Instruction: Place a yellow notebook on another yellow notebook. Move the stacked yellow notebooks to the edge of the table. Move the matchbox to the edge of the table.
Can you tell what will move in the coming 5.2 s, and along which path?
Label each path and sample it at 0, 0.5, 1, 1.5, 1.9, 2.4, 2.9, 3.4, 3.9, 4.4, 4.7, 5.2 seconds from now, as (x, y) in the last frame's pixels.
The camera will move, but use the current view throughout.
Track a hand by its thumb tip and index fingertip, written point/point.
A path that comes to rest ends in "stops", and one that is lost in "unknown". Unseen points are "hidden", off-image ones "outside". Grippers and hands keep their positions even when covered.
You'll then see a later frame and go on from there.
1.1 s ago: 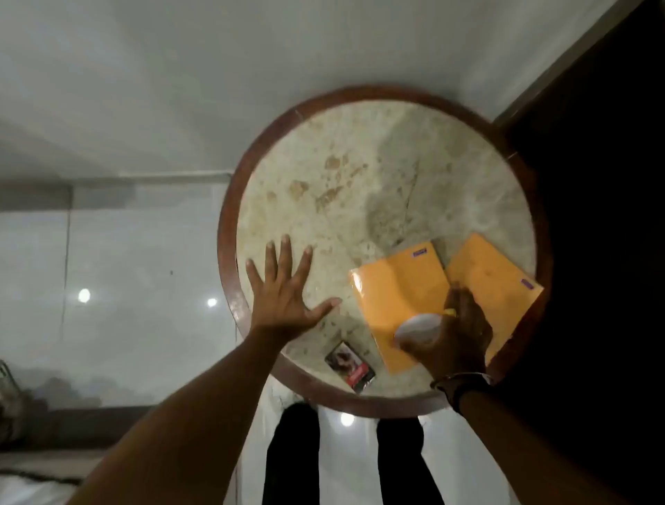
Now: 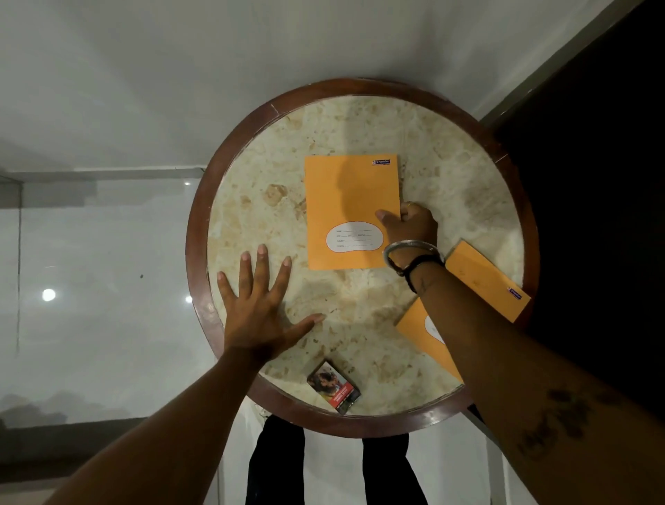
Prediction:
yellow notebook: (353, 211) (359, 227) (359, 227) (359, 227) (370, 225) (382, 223) (395, 221) hidden hidden hidden hidden hidden
yellow notebook: (468, 302) (465, 309) (479, 277) (385, 194) (354, 217) (348, 212) (384, 242) (437, 176) (453, 177) stops
red and black matchbox: (334, 386) (334, 386) (334, 386) (334, 386) (334, 386) (334, 386) (334, 386) (334, 386) (334, 386) (332, 385) (348, 330) (352, 137)
left hand: (321, 315)/(283, 257) (318, 315)/(283, 257) (320, 313)/(284, 256) (319, 313)/(283, 255) (318, 313)/(284, 256) (324, 175)/(301, 205) (365, 261)/(341, 239) (426, 177)/(401, 196) (424, 177)/(390, 182) (308, 270)/(270, 222) stops
right hand: (376, 212)/(389, 224) (453, 298)/(504, 328) (496, 267)/(511, 274) (416, 196)/(413, 200) (379, 210)/(393, 219) (363, 188)/(382, 203) (401, 252)/(414, 233) (462, 173)/(468, 174) (485, 181)/(507, 183) (317, 402)/(344, 366) (330, 342)/(355, 328) (335, 137)/(368, 136)

